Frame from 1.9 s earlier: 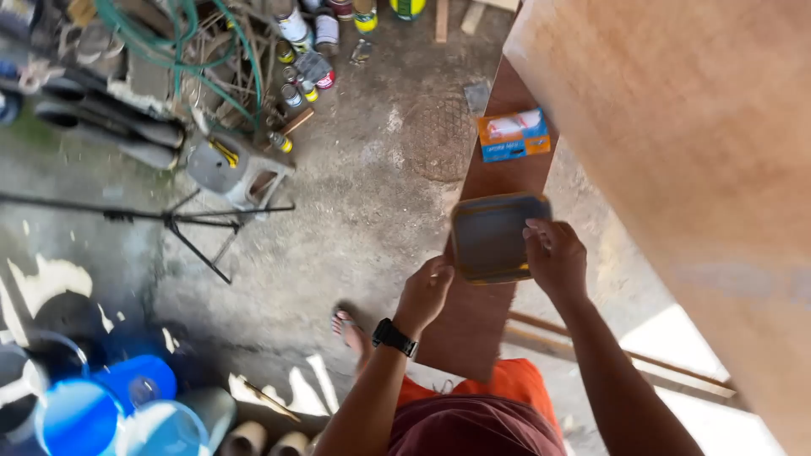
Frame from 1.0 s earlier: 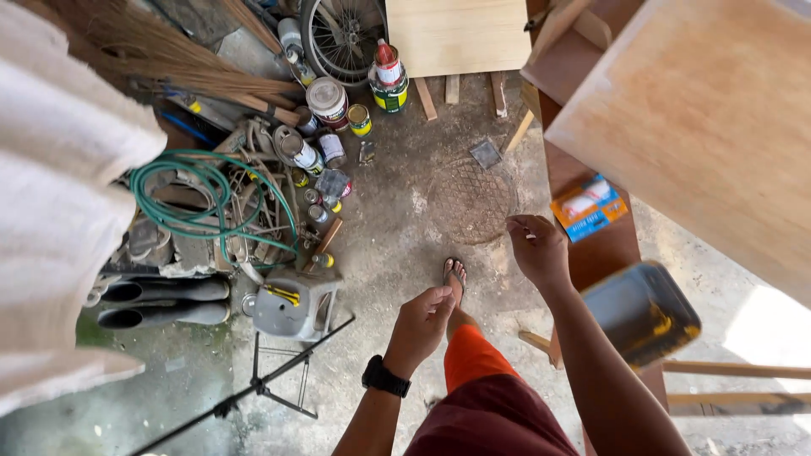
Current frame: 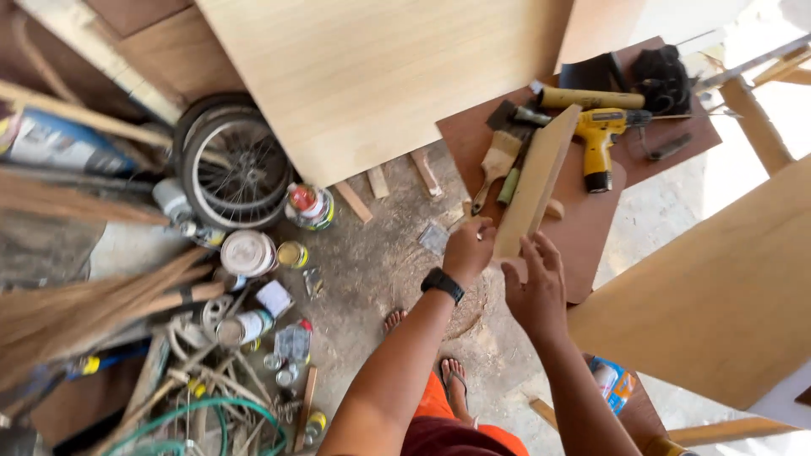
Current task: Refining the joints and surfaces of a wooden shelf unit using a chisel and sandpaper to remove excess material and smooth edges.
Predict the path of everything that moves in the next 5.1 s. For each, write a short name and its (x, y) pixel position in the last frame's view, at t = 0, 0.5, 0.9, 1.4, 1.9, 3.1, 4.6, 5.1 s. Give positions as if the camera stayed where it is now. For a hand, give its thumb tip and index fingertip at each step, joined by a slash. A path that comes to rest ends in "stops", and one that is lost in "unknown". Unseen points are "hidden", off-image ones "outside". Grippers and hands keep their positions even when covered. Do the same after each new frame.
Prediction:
chisel with light green handle: (516, 171) (516, 172) (537, 184) (794, 405) outside outside outside outside
left hand: (497, 228)/(494, 222) (508, 191)/(499, 194) (518, 224)/(518, 223) (675, 412)/(656, 411) outside outside outside outside
right hand: (505, 264)/(524, 239) (508, 269)/(523, 250) (518, 269)/(541, 245) (718, 395)/(734, 352) outside outside outside outside

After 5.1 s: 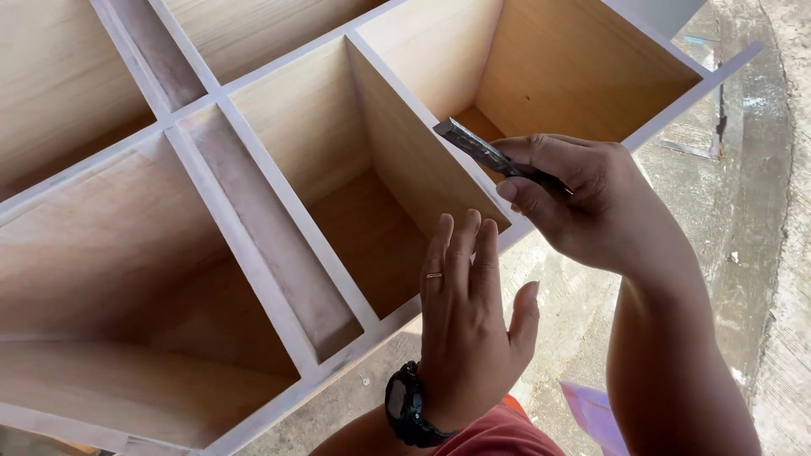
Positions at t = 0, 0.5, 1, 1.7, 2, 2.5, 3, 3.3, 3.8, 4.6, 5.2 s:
chisel with light green handle: (509, 167) (613, 46) outside outside outside outside outside (285, 12) (265, 77) (266, 98) (260, 81)
left hand: (532, 282)/(491, 226) (672, 138)/(623, 94) (743, 20)/(681, 6) (668, 5)/outside outside outside outside/(349, 14) (335, 35)/(314, 49) (276, 87)/(268, 116) (291, 79)/(280, 111) (258, 98)/(260, 142)
right hand: (504, 183)/(486, 162) (634, 50)/(594, 37) outside outside outside outside outside outside/(249, 21) (253, 71)/(238, 93) (249, 91)/(230, 115) (249, 75)/(228, 100)

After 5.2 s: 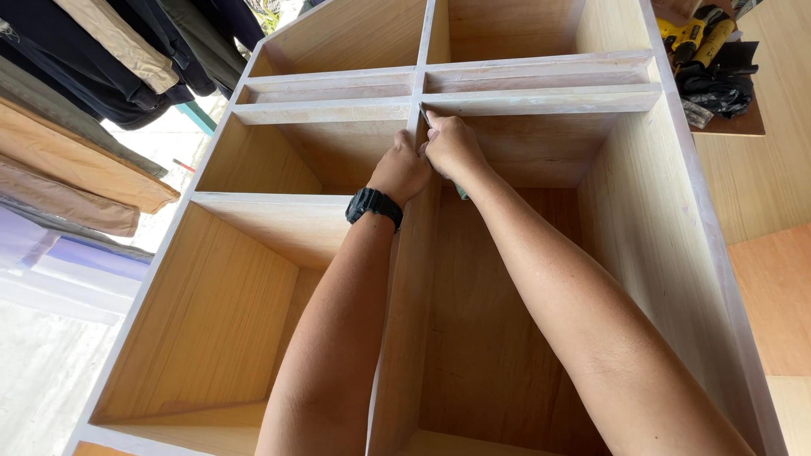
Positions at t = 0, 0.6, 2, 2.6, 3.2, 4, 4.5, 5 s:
left hand: (426, 143)/(407, 139) (431, 123)/(417, 143) (425, 126)/(417, 143) (413, 127)/(412, 135) (412, 151)/(414, 134) (412, 145)/(412, 139) (409, 149)/(411, 138) (405, 148)/(407, 137)

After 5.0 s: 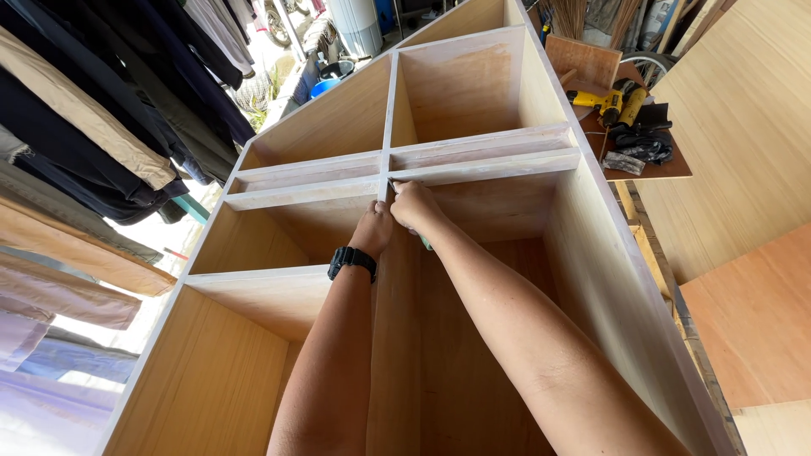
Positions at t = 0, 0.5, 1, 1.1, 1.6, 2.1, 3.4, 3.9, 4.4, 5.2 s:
chisel with light green handle: (409, 214) (409, 213) (426, 219) (427, 202) (421, 188) (420, 187) (421, 186) (421, 196) (460, 242) (459, 268)
left hand: (378, 218)/(379, 208) (384, 218)/(384, 212) (385, 214)/(384, 207) (386, 213)/(386, 206) (383, 217)/(381, 213) (383, 220)/(383, 214) (397, 205)/(383, 191) (385, 199)/(386, 186) (392, 215)/(379, 193) (387, 238)/(379, 193)
right hand: (397, 203)/(394, 185) (399, 207)/(395, 182) (415, 212)/(408, 203) (425, 200)/(420, 195) (421, 190)/(424, 203) (417, 190)/(424, 198) (423, 187)/(425, 200) (424, 198)/(420, 206) (440, 239)/(441, 245) (464, 275)/(447, 273)

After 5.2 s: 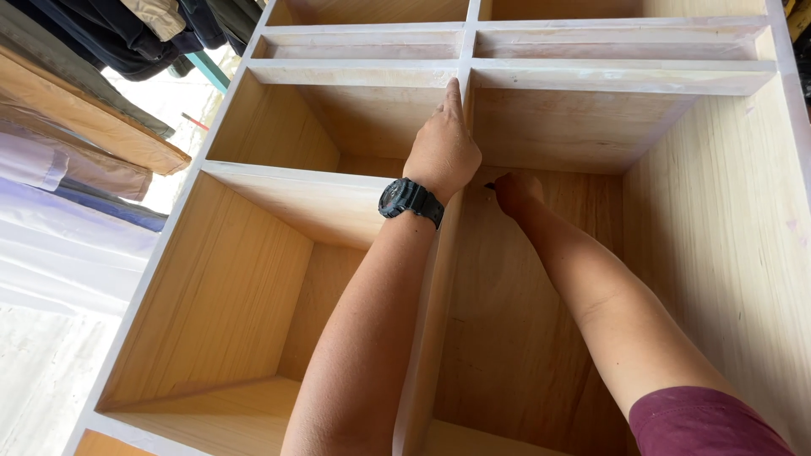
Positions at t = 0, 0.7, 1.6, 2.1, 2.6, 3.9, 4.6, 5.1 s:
chisel with light green handle: (509, 190) (517, 231) (520, 247) stops
left hand: (450, 145)/(449, 81) (455, 134)/(446, 84) (458, 134)/(446, 79) (456, 132)/(447, 84) (454, 139)/(443, 90) (442, 140)/(452, 124) (453, 142)/(461, 93) (458, 144)/(457, 101)
right hand: (514, 198)/(493, 193) (515, 234)/(514, 227) (511, 254)/(507, 260) (528, 174)/(526, 179) outside (502, 260)/(497, 263) outside (644, 195)/(618, 175)

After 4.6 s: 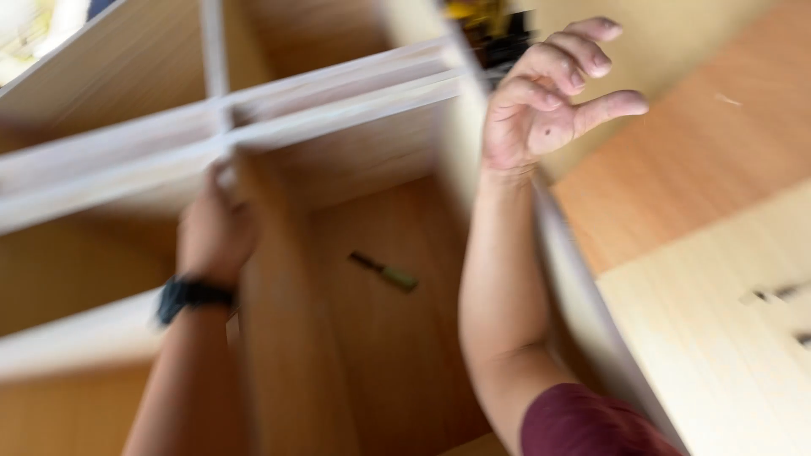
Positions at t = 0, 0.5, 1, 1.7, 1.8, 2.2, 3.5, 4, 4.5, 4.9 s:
chisel with light green handle: (383, 270) (383, 270) (378, 264) (282, 194) (281, 189) (275, 185) (269, 176) stops
left hand: (241, 210)/(230, 162) (247, 211)/(230, 170) (241, 202)/(216, 164) (242, 197)/(217, 170) (242, 196)/(215, 171) (243, 197)/(213, 168) (246, 197)/(218, 169) (250, 203)/(215, 170) (248, 197)/(218, 167) (254, 202)/(226, 168)
right hand: (647, 105)/(615, 37) (412, 197)/(386, 188) (373, 270)/(379, 263) (282, 205)/(268, 183) (282, 195)/(268, 177) (274, 189)/(255, 173) (272, 180)/(261, 174) (265, 181)/(257, 172) (272, 179)/(262, 172) (273, 181)/(264, 178)

